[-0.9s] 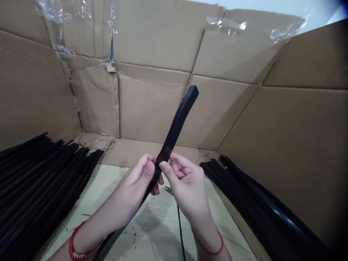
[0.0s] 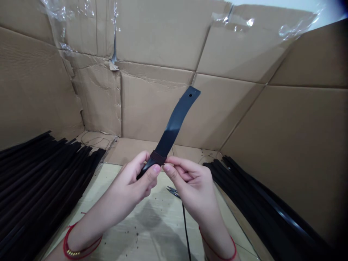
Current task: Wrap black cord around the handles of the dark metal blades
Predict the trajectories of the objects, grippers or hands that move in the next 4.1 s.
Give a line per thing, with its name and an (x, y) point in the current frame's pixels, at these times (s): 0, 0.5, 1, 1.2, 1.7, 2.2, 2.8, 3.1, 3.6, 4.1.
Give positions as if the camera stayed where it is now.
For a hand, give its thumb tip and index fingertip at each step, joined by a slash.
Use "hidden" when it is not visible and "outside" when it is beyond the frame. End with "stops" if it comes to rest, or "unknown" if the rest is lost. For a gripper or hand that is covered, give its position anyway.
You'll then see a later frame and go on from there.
curved dark metal blade: (155, 161) (163, 164) (154, 160) (155, 166) (162, 165) (156, 165) (156, 163) (158, 173) (155, 160) (155, 167)
black cord: (185, 223) (180, 223) (185, 232) (186, 230) (188, 228) (193, 231) (186, 228) (178, 223) (189, 230) (180, 224)
left hand: (164, 163)/(161, 168) (162, 166)/(163, 168) (155, 160)/(154, 172) (156, 157)/(160, 170) (165, 165)/(166, 169) (160, 164)/(162, 167) (162, 164)/(161, 167) (159, 166)/(165, 165) (153, 165)/(150, 170) (154, 159)/(153, 172)
right hand: (162, 165)/(156, 162) (160, 163)/(156, 159) (163, 164)/(159, 169) (162, 162)/(160, 167) (165, 159)/(164, 163) (164, 165)/(162, 172) (163, 162)/(160, 157) (160, 168)/(155, 158) (165, 162)/(163, 163) (169, 163)/(174, 185)

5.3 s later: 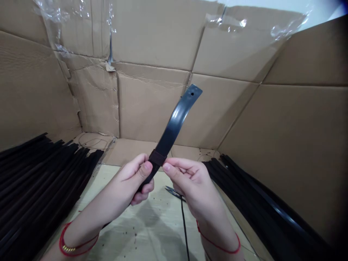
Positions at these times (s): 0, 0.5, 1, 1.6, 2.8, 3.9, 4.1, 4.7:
curved dark metal blade: (154, 165) (152, 166) (153, 171) (153, 161) (155, 166) (155, 161) (160, 171) (159, 162)
black cord: (184, 223) (180, 221) (180, 222) (177, 224) (184, 226) (176, 220) (177, 222) (188, 227)
left hand: (156, 159)/(159, 166) (158, 164)/(160, 164) (156, 171)/(164, 169) (156, 162)/(156, 168) (153, 159)/(161, 181) (154, 159)/(153, 172) (156, 161)/(164, 173) (163, 165)/(166, 176)
right hand: (161, 163)/(156, 164) (159, 164)/(157, 160) (160, 170)/(153, 160) (159, 159)/(156, 155) (162, 160)/(159, 168) (161, 159)/(151, 155) (166, 166)/(152, 154) (167, 159)/(160, 153)

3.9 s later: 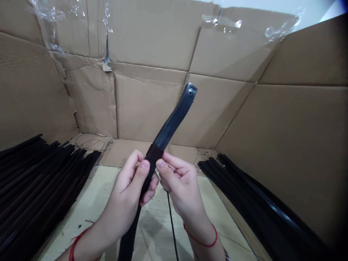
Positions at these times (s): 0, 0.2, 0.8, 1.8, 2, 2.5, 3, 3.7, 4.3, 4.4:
curved dark metal blade: (151, 162) (156, 171) (156, 162) (154, 159) (153, 163) (155, 166) (154, 174) (153, 170) (159, 167) (158, 164)
black cord: (172, 221) (173, 223) (183, 228) (176, 225) (175, 223) (181, 225) (170, 228) (177, 226) (179, 225) (176, 225)
left hand: (150, 160)/(150, 172) (152, 161)/(160, 173) (159, 165)/(162, 176) (152, 168)/(155, 171) (153, 161)/(157, 175) (154, 165)/(157, 179) (150, 166)/(157, 186) (152, 164)/(159, 187) (161, 178)/(159, 170) (157, 175)/(157, 170)
right hand: (157, 159)/(147, 155) (162, 167)/(148, 155) (163, 160)/(156, 154) (159, 160)/(150, 152) (158, 159)/(150, 155) (164, 164)/(155, 161) (157, 173)/(149, 161) (159, 166)/(150, 162) (163, 162)/(155, 154) (164, 162)/(157, 152)

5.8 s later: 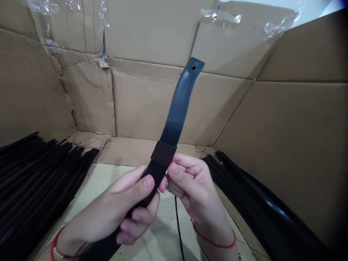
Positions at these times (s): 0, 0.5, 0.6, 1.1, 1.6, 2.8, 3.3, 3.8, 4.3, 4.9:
curved dark metal blade: (158, 168) (156, 160) (154, 158) (156, 166) (153, 170) (152, 160) (152, 172) (154, 189) (150, 155) (150, 162)
black cord: (178, 223) (171, 224) (174, 225) (172, 225) (172, 223) (174, 221) (170, 222) (169, 229) (168, 225) (177, 235)
left hand: (155, 172)/(163, 193) (160, 169)/(157, 170) (158, 167)/(157, 172) (150, 166)/(162, 184) (148, 160)/(157, 190) (152, 157)/(156, 177) (146, 156)/(151, 192) (146, 165)/(148, 217) (153, 160)/(149, 175) (148, 154)/(148, 184)
right hand: (167, 163)/(152, 161) (159, 156)/(151, 149) (159, 156)/(151, 151) (165, 161)/(153, 156) (162, 165)/(145, 159) (150, 158)/(147, 165) (154, 168)/(145, 170) (159, 190)/(147, 184) (154, 158)/(148, 149) (150, 162)/(146, 173)

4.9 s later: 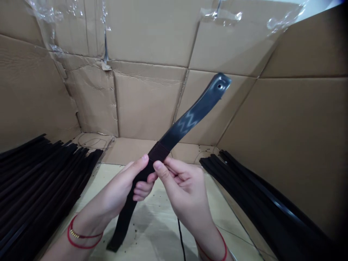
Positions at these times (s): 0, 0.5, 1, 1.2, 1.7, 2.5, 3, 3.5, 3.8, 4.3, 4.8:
curved dark metal blade: (152, 161) (151, 155) (150, 177) (156, 155) (154, 161) (155, 164) (153, 163) (152, 166) (155, 162) (162, 167) (153, 160)
black cord: (180, 232) (175, 227) (170, 223) (178, 221) (178, 224) (182, 226) (179, 226) (182, 226) (179, 224) (189, 225) (175, 219)
left hand: (150, 153)/(150, 182) (152, 153)/(154, 166) (150, 158)/(169, 188) (160, 160)/(160, 172) (165, 174)/(150, 174) (161, 167)/(152, 192) (161, 171)/(146, 168) (150, 163)/(147, 182) (155, 165)/(146, 170) unknown
right hand: (152, 161)/(148, 172) (151, 159)/(147, 172) (146, 179)/(142, 169) (155, 152)/(153, 154) (166, 149)/(155, 148) (161, 158)/(152, 154) (166, 149)/(158, 151) (159, 158)/(153, 161) (166, 151)/(158, 153) (162, 161)/(157, 161) (165, 149)/(158, 146)

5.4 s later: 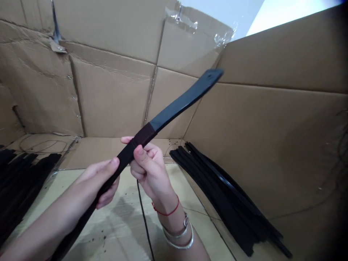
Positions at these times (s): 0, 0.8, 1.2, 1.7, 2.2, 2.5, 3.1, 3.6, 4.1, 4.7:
curved dark metal blade: (124, 157) (122, 156) (123, 152) (129, 159) (117, 158) (122, 158) (123, 148) (119, 164) (118, 153) (121, 157)
black cord: (144, 215) (143, 215) (143, 214) (149, 218) (141, 216) (141, 215) (140, 215) (140, 220) (137, 218) (143, 218)
left hand: (125, 158)/(115, 188) (125, 165)/(118, 174) (125, 159)/(118, 172) (127, 159)/(125, 185) unknown
right hand: (132, 144)/(123, 141) (133, 142)/(126, 141) (129, 143)/(124, 141) (130, 144)/(129, 147) (121, 147)/(118, 156) (126, 148)/(117, 145) (124, 148)/(121, 145) (116, 153)/(111, 153) (123, 145)/(121, 151) (123, 146)/(120, 153)

